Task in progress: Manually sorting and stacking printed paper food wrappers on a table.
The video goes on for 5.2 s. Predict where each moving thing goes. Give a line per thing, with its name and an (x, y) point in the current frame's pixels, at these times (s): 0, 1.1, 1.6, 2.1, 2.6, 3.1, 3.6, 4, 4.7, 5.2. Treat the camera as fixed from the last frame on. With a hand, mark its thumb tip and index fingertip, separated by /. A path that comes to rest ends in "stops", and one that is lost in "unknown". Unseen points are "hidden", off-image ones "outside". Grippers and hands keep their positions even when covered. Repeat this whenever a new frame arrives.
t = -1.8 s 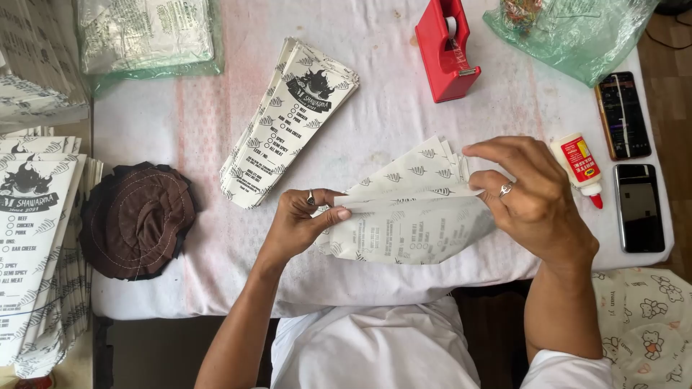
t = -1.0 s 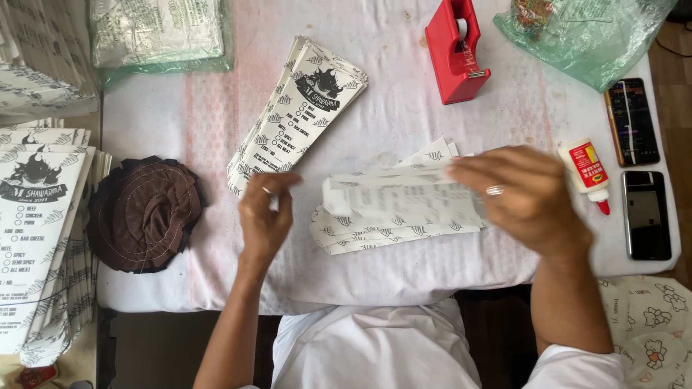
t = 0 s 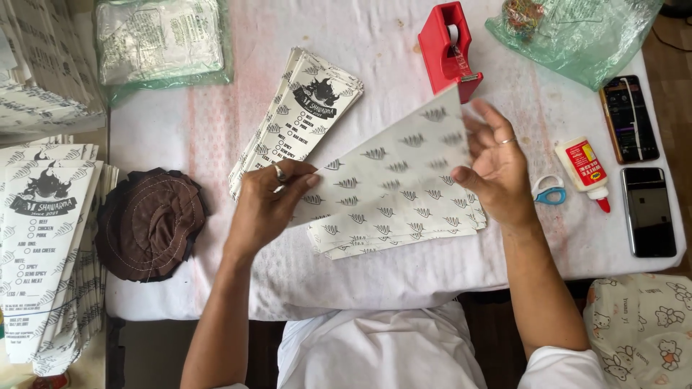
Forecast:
stack of printed paper wrappers: (295, 126) (295, 126) (295, 126) (295, 126) (295, 126) (295, 126) (295, 126) (295, 126) (298, 129) (295, 109)
printed paper wrapper: (387, 164) (405, 198) (399, 193) (428, 208) (386, 223) (390, 227) (393, 217) (394, 211) (388, 216) (388, 216)
left hand: (317, 179)/(319, 178) (354, 213)/(352, 213) (364, 214)/(354, 210) (359, 242)/(358, 220) (325, 212)/(331, 211) (360, 228)/(358, 212) (335, 231)/(350, 223) (300, 175)/(268, 144) (297, 146)/(259, 143) (288, 144)/(278, 131)
right hand: (448, 173)/(480, 102) (455, 177)/(471, 164) (397, 205)/(398, 196) (492, 195)/(492, 202) (447, 194)/(440, 202) (428, 206)/(423, 191) unknown

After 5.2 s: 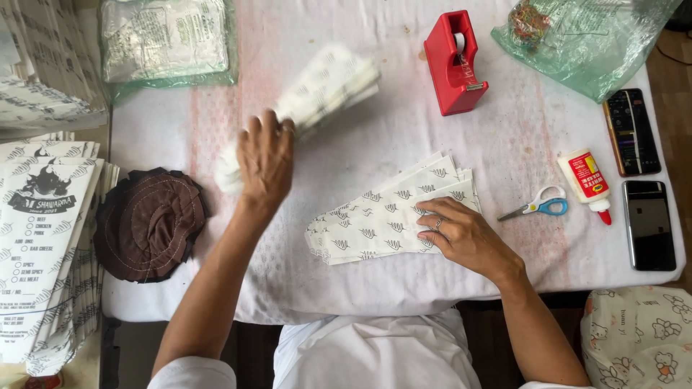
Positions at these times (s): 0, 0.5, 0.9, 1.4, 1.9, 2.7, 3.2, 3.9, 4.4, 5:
stack of printed paper wrappers: (303, 110) (313, 127) stops
printed paper wrapper: hidden (315, 123) (321, 116) (383, 203) (394, 215) (388, 241) hidden hidden hidden hidden
printed paper wrapper: hidden hidden hidden hidden (314, 122) (401, 188) (392, 221) hidden hidden hidden
printed paper wrapper: hidden hidden hidden hidden hidden hidden (309, 114) (397, 174) (403, 202) (406, 211)
left hand: (293, 145)/(284, 131) (301, 151)/(284, 132) (297, 136)/(289, 136) (312, 151)/(294, 138) (288, 144)/(274, 123) (353, 178)/(351, 171) (280, 129)/(276, 128) (349, 181)/(339, 174) (367, 200)/(362, 186) (368, 207)/(366, 189)
right hand: (420, 232)/(419, 226) (419, 226)/(417, 219) (428, 199)/(430, 183) (448, 185)/(455, 183) (461, 208)/(470, 201) (457, 191)/(463, 178) (460, 199)/(478, 186) (462, 182)/(478, 166) (469, 207)/(486, 187) (476, 214)/(494, 193)

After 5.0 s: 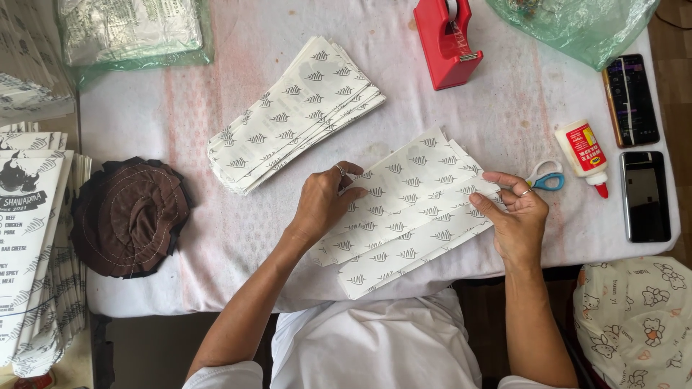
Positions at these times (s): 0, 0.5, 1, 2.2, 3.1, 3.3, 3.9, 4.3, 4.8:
stack of printed paper wrappers: (294, 115) (294, 115) (297, 109) (330, 114) (337, 174) (333, 170) (340, 170) (338, 171) (350, 178)
printed paper wrapper: (416, 243) (521, 242) (425, 202) (417, 212) hidden hidden hidden hidden hidden
printed paper wrapper: hidden hidden hidden hidden (397, 194) (429, 199) (433, 196) hidden hidden
printed paper wrapper: hidden hidden hidden hidden hidden hidden (379, 190) (418, 193) (445, 181)
left hand: (359, 192)/(356, 174) (363, 197)/(357, 179) (302, 145)/(259, 110) (337, 188)/(294, 151) (335, 246)/(330, 213) (336, 238)/(336, 202) (356, 223)/(355, 194) (334, 221)/(324, 202) (370, 233)/(366, 203)
right hand: (470, 195)/(488, 173) (577, 224)/(602, 191) (489, 191)/(518, 169) (329, 133)/(352, 121) (410, 188)/(420, 190) (441, 199)/(469, 199) (420, 201)/(424, 201) (426, 197)/(427, 200) (398, 205)/(407, 206)

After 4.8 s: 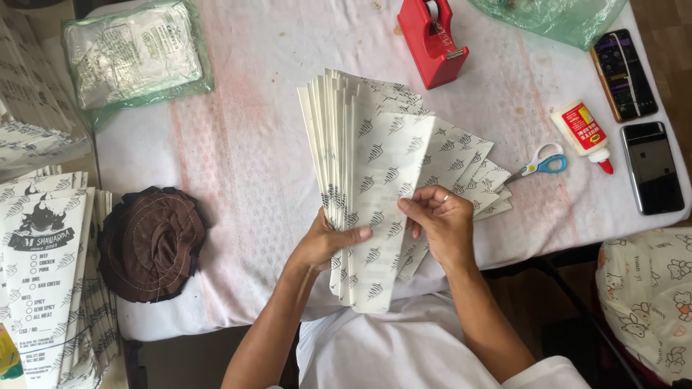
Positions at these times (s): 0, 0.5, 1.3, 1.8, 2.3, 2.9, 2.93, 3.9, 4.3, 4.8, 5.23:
stack of printed paper wrappers: (348, 178) (335, 176) (323, 170) (337, 171) (341, 175) (314, 163) (311, 165) (351, 171) (345, 173) (330, 173) (318, 171)
printed paper wrapper: (387, 205) (389, 204) (422, 186) hidden hidden hidden hidden hidden hidden hidden hidden
printed paper wrapper: hidden hidden (350, 187) (414, 197) hidden hidden hidden hidden hidden hidden hidden
printed paper wrapper: hidden hidden hidden hidden (389, 190) (439, 190) (437, 196) hidden hidden hidden hidden
printed paper wrapper: hidden hidden hidden hidden hidden hidden hidden (404, 193) (431, 190) hidden hidden
left hand: (376, 231)/(369, 203) (354, 224)/(351, 206) (342, 224)/(338, 199) (359, 230)/(351, 202) (351, 220)/(342, 209) (324, 199)/(319, 191) (322, 200)/(316, 192) (358, 221)/(346, 208) (376, 227)/(369, 202) (359, 225)/(352, 202) (356, 222)/(349, 198)
right hand: (401, 202)/(409, 202) (414, 199)/(417, 201) (434, 190)/(440, 193) (424, 193)/(430, 198) (402, 197)/(410, 198) (458, 187)/(462, 193) (455, 190)/(458, 196) (418, 195)/(424, 196) (415, 197)/(432, 194) (440, 195)/(463, 187) (438, 193)/(466, 185)

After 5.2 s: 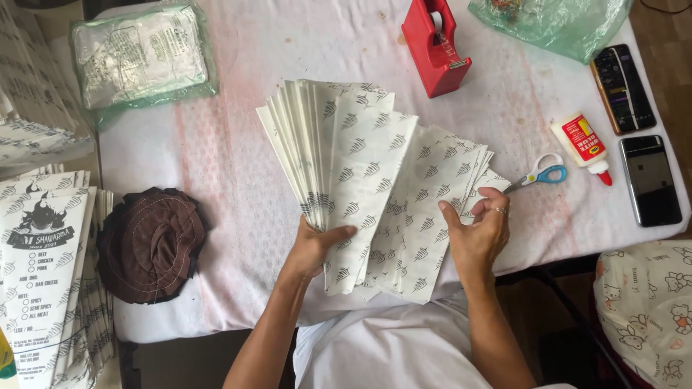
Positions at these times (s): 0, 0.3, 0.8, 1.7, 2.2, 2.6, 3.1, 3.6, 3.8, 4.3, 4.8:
stack of printed paper wrappers: (324, 178) (349, 182) (360, 185) (336, 180) (326, 178) (345, 180) (367, 189) (347, 183) (351, 183) (353, 185) (358, 188)
printed paper wrapper: (370, 194) (401, 200) hidden hidden hidden hidden hidden hidden hidden hidden hidden
printed paper wrapper: hidden hidden hidden hidden (362, 194) (436, 190) hidden hidden hidden hidden hidden
printed paper wrapper: hidden hidden hidden hidden hidden hidden hidden (392, 198) (410, 201) hidden hidden
left hand: (360, 230)/(354, 206) (360, 235)/(356, 215) (385, 234)/(378, 209) (356, 230)/(352, 209) (351, 229)/(345, 209) (362, 224)/(358, 211) (400, 248)/(395, 218) (383, 239)/(375, 211) (374, 233)/(368, 213) (388, 239)/(379, 212) (386, 241)/(378, 214)
right hand: (443, 204)/(471, 197) (418, 206)/(428, 207) (403, 208)/(417, 209) (441, 211)/(456, 213) (448, 206)/(465, 210) (437, 206)/(445, 213) (412, 212)/(422, 215) (432, 206)/(461, 200) (424, 206)/(432, 213) (413, 210)/(423, 214) (406, 212)/(419, 210)

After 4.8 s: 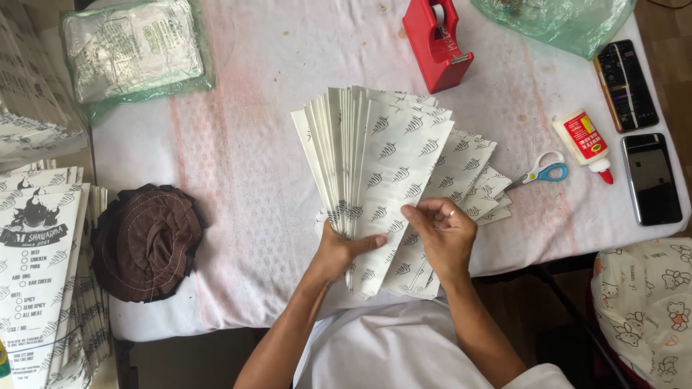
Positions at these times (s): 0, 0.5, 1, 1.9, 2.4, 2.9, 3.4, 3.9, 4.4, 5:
stack of printed paper wrappers: (357, 184) (351, 179) (327, 177) (346, 180) (329, 175) (331, 174) (339, 179) (353, 182) (360, 184) (360, 183)
printed paper wrapper: (398, 194) (398, 192) (435, 203) hidden hidden hidden hidden hidden hidden hidden
printed paper wrapper: hidden hidden hidden hidden (365, 191) (434, 203) hidden hidden hidden hidden
printed paper wrapper: hidden hidden hidden hidden hidden (360, 174) (427, 193) hidden hidden hidden
left hand: (384, 237)/(376, 210) (390, 234)/(380, 205) (359, 216)/(352, 195) (375, 220)/(363, 197) (362, 218)/(355, 201) (356, 226)/(349, 208) (367, 227)/(360, 207) (389, 233)/(379, 208) (396, 242)/(386, 213) (396, 235)/(386, 210)
right hand: (405, 209)/(418, 206) (412, 204)/(425, 202) (444, 202)/(449, 206) (451, 204)/(478, 193) (452, 206)/(468, 206) (448, 204)/(465, 207) (435, 207)/(443, 209) (412, 211)/(421, 214) (409, 212)/(421, 210) (414, 210)/(426, 211)

